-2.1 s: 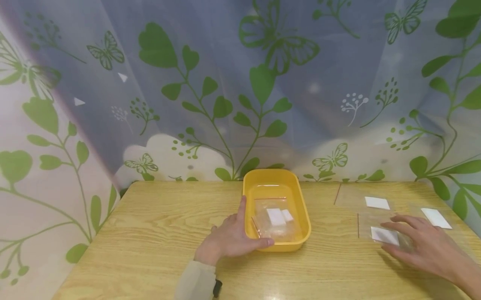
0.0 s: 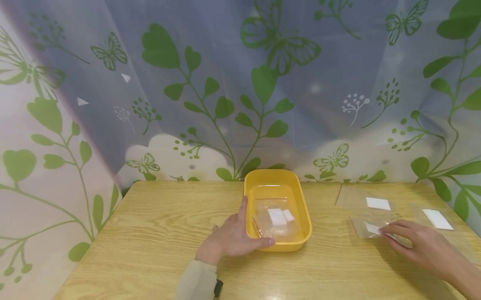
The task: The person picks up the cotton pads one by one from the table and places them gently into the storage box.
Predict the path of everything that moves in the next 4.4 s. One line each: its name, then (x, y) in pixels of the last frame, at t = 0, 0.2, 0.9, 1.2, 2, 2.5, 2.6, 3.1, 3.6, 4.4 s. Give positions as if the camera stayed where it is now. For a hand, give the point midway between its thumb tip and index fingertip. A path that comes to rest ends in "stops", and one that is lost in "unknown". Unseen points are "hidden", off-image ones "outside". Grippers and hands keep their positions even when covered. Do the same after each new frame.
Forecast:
small clear zip bag with white cotton pad: (372, 227) (370, 226) (359, 220) (354, 217) (336, 207) (324, 199) (323, 198) (314, 194) (301, 190) (283, 189)
right hand: (370, 232) (372, 232) (363, 225) (357, 221) (340, 210) (328, 203) (326, 203) (317, 197) (306, 193) (289, 194)

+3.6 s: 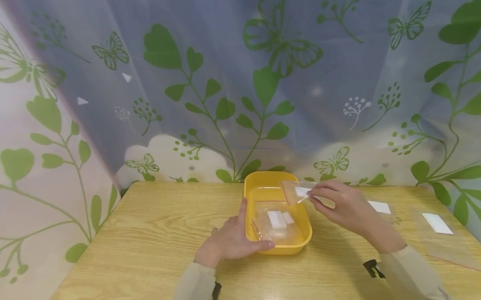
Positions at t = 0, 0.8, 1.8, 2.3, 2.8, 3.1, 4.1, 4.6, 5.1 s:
small clear zip bag with white cotton pad: (301, 193) (283, 192) (270, 194) (273, 212) stops
right hand: (306, 195) (290, 196) (276, 196) (276, 198) (281, 199) (290, 202) (313, 205) (325, 206) (336, 209)

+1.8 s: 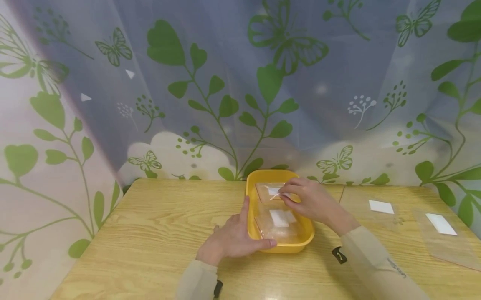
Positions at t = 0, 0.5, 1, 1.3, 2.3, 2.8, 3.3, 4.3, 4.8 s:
small clear zip bag with white cotton pad: (273, 193) (275, 211) stops
right hand: (279, 195) (278, 197) (284, 198) (292, 201) (316, 204) (328, 206) (339, 208) (360, 201) (366, 199)

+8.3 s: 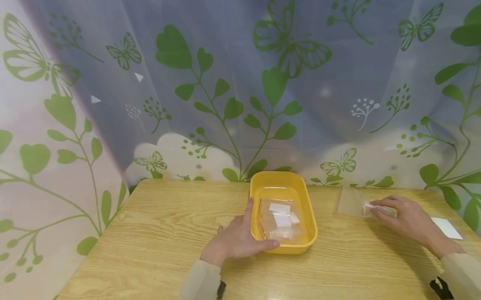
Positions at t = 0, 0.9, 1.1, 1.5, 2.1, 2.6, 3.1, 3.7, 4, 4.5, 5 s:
clear zip bag with white cotton pad: (362, 203) (351, 202) (348, 201) (342, 200) (327, 197) (310, 195) (298, 195) (285, 197) (281, 199) (278, 201) (279, 210)
right hand: (364, 205) (354, 205) (351, 204) (346, 203) (332, 199) (316, 195) (304, 195) (292, 198) (288, 198) (285, 199) (284, 202)

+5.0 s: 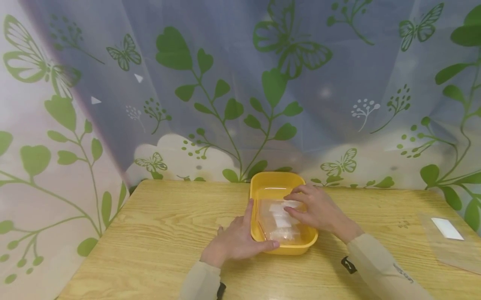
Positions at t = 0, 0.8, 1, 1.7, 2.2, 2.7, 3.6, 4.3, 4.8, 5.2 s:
large clear zip bag with white cotton pad: (454, 242) (454, 242) (454, 242) (454, 242) (454, 242) (454, 242) (454, 242) (451, 242) (443, 238) (435, 234)
right hand: (284, 202) (301, 205) (307, 206) (330, 213) (347, 217) (367, 219) (420, 219) (432, 227) unknown

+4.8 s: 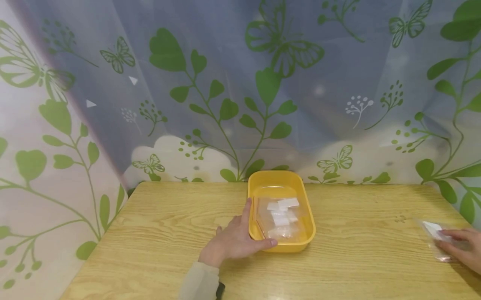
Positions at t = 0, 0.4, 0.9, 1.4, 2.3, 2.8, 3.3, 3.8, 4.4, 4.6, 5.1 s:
large clear zip bag with white cotton pad: (437, 231) (429, 228) (418, 222) (401, 218) (364, 210) (350, 205) (332, 200) (313, 199) (293, 197) (288, 198) (277, 207)

